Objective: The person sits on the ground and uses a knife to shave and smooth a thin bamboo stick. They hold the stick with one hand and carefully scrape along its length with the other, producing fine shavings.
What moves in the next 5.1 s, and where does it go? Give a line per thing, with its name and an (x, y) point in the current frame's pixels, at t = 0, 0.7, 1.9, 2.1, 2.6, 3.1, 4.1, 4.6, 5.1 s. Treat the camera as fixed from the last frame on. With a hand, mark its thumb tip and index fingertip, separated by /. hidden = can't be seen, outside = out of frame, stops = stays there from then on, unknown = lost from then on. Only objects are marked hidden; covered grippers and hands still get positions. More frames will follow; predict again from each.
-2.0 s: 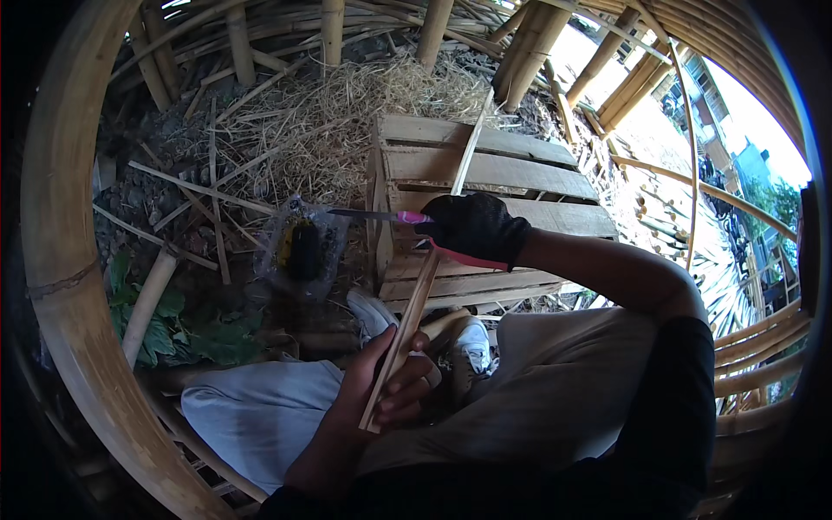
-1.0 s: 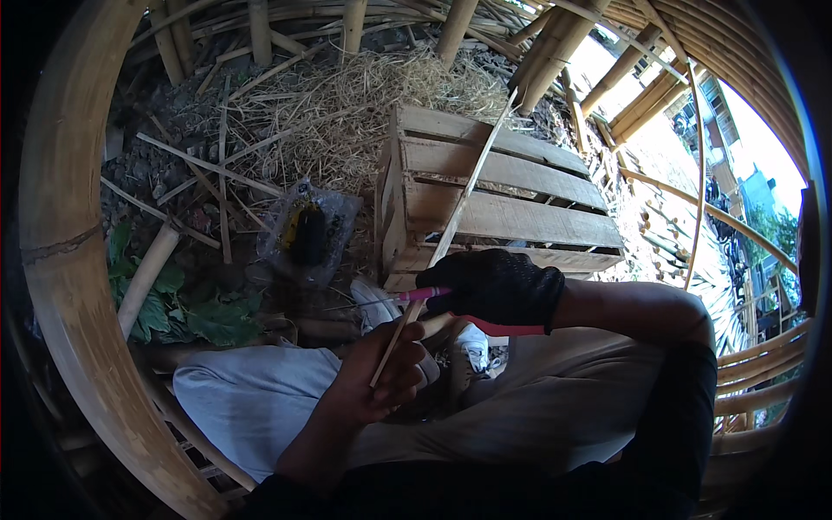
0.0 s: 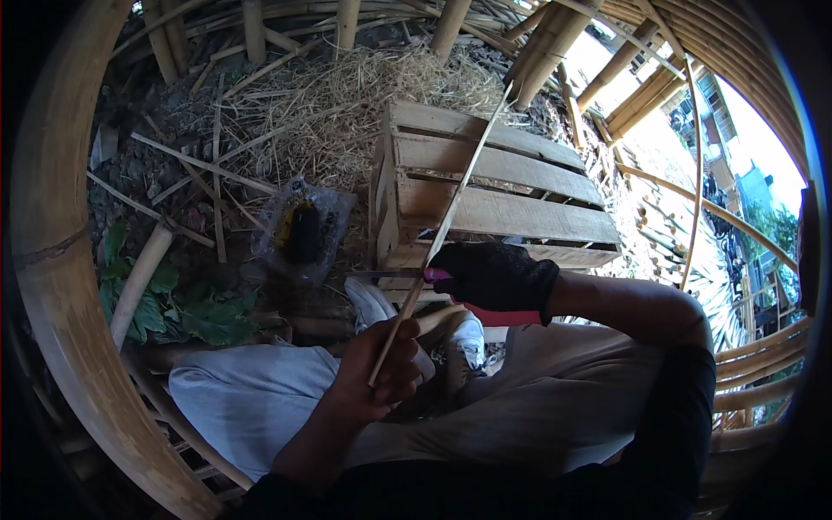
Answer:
long flat bamboo strip: (443, 230) (449, 226) (410, 214) (411, 215) (409, 220) (419, 222) (416, 229) (422, 234) (420, 237)
knife with pink handle: (419, 273) (419, 271) (383, 319) (387, 311) (402, 263) (419, 227) (402, 298) (412, 285) (416, 277)
left hand: (396, 319)/(404, 330) (405, 330)/(432, 338) (382, 316)/(390, 333) (384, 316)/(391, 332) (378, 316)/(380, 335) (399, 332)/(399, 349) (385, 322)/(396, 344) (392, 319)/(409, 346) (388, 318)/(400, 346)
right hand: (442, 292)/(428, 277) (438, 289)/(425, 281) (413, 311)/(416, 299) (411, 302)/(419, 290) (421, 278)/(419, 262) (429, 238)/(432, 227) (426, 307)/(435, 292) (432, 289)/(440, 276) (434, 280)/(446, 262)

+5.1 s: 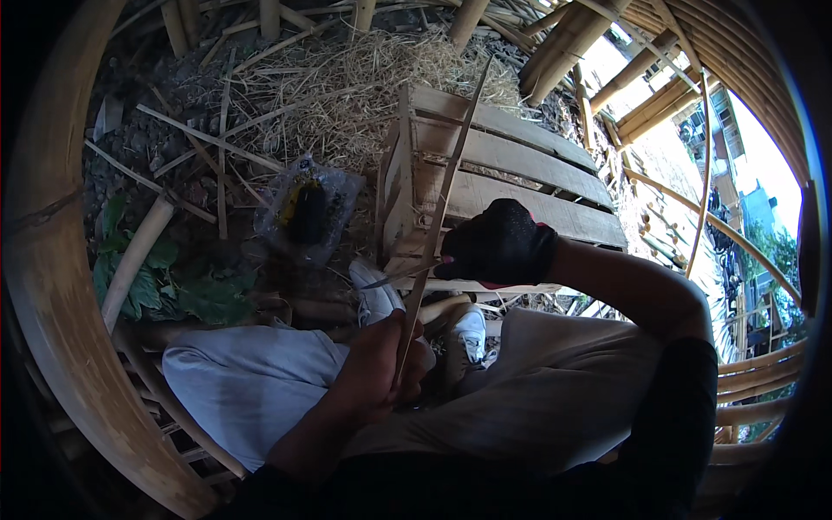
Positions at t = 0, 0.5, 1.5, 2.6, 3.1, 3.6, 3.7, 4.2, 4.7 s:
long flat bamboo strip: (437, 224) (434, 217) (444, 212) (444, 228) (437, 238) (430, 248) (434, 257) (414, 250) (415, 256)
knife with pink handle: (426, 265) (433, 234) (471, 160) (438, 239) (441, 266) (465, 252) (461, 254) (439, 264) (438, 223)
left hand: (397, 307)/(408, 336) (394, 305)/(404, 340) (398, 304)/(412, 327) (398, 294)/(433, 291) (416, 304)/(419, 282) (411, 304)/(411, 271) (417, 311)/(428, 286) (380, 286)/(395, 310) (384, 297)/(390, 311)
right hand: (445, 270)/(458, 252) (450, 238)/(465, 224) (478, 168)/(493, 164) (452, 255)/(439, 245) (456, 282)/(443, 280) (482, 266)/(473, 263) (480, 265)/(474, 259) (455, 262)/(459, 254) (455, 254)/(457, 242)

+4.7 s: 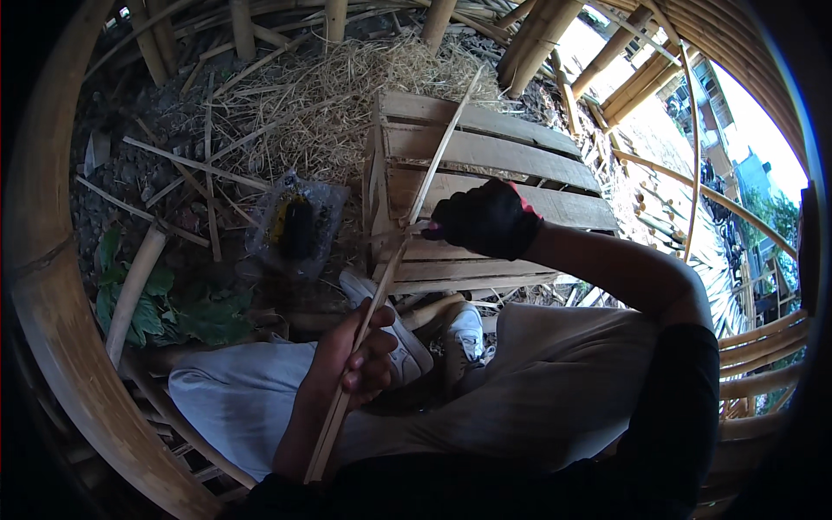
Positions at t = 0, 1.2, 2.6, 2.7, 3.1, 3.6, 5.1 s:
knife with pink handle: (416, 227) (421, 211) (465, 147) (480, 132) (475, 132) (439, 184) (435, 197)
left hand: (368, 306)/(373, 319) (363, 304)/(373, 325) (361, 315)/(371, 329) (358, 313)/(368, 328) (358, 315)/(368, 330) (356, 315)/(360, 329) (356, 315)/(357, 329)
right hand: (435, 257)/(437, 244) (441, 228)/(441, 219) (470, 162)/(483, 155) (477, 145)/(490, 145) (468, 149)/(483, 151) (442, 202)/(448, 197) (446, 212)/(450, 208)

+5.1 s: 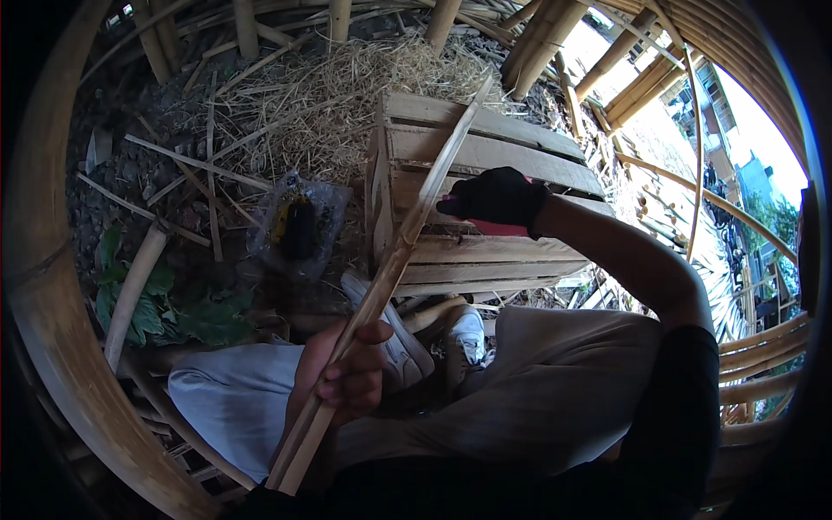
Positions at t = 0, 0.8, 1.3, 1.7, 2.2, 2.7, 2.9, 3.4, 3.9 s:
long flat bamboo strip: (393, 270) (402, 283) (402, 278) (397, 282) (397, 280) (379, 271) (345, 268) stops
knife with pink handle: (443, 198) (454, 190) (480, 154) (460, 187) (471, 177) (512, 135) (477, 161) (463, 177) (478, 134)
left hand: (360, 316)/(362, 331) (370, 311)/(396, 342) (367, 307)/(387, 339) (365, 310)/(391, 339) (360, 310)/(377, 339) (343, 301)/(360, 335) (319, 293)/(339, 323) (314, 291)/(333, 322) (313, 290)/(332, 320)
right hand: (455, 213)/(458, 208) (460, 196)/(475, 194) (482, 165)/(494, 168) (469, 188)/(484, 184) (477, 183)/(490, 185) (509, 151)/(509, 142) (491, 180)/(482, 151) (502, 195)/(471, 174) (508, 153)/(482, 131)

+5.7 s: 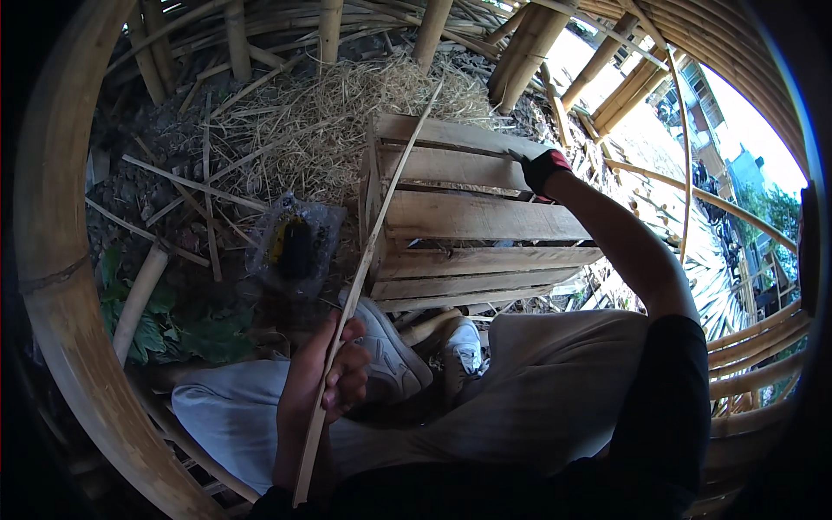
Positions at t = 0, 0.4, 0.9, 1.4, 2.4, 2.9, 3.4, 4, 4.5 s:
long flat bamboo strip: (358, 283) (360, 281) (387, 285) (407, 274) (425, 229) (430, 231) (437, 229) (437, 239) (432, 239)
knife with pink handle: (524, 160) (499, 152) (410, 220) (390, 242) (390, 290) (394, 311) (414, 291) (428, 253) (424, 269)
left hand: (329, 311)/(347, 336) (336, 314)/(352, 335) (366, 316)/(383, 341) (380, 319)/(401, 343) (374, 324)/(383, 338) (384, 328)/(397, 340) (394, 339)/(392, 350) (394, 346)/(394, 363) (386, 344)/(387, 364)
right hand: (522, 165)/(528, 165) (528, 163)/(522, 150) (431, 230)/(418, 208) (413, 251)/(401, 236) (423, 299)/(409, 278) (423, 327)/(422, 308) (438, 292)/(442, 277) (448, 261)/(458, 251) (443, 282)/(453, 269)

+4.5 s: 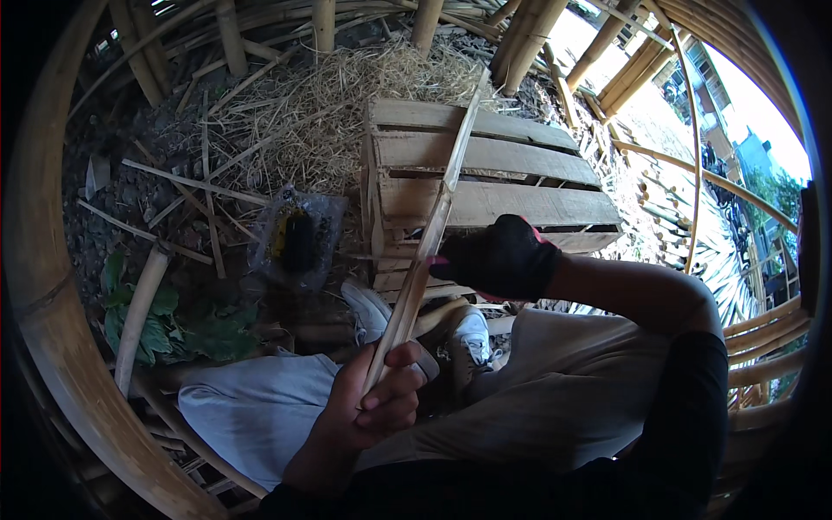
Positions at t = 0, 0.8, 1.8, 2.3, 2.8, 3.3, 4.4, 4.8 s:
knife with pink handle: (428, 260) (436, 239) (420, 290) (435, 239) (441, 225) (429, 275) (426, 264) (448, 212)
right hand: (448, 273)/(459, 259) (451, 258)/(456, 245) (451, 279)/(454, 264) (453, 265)/(463, 250) (453, 251)/(466, 236) (448, 271)/(464, 254) (451, 254)/(468, 241) (459, 236)/(469, 226)

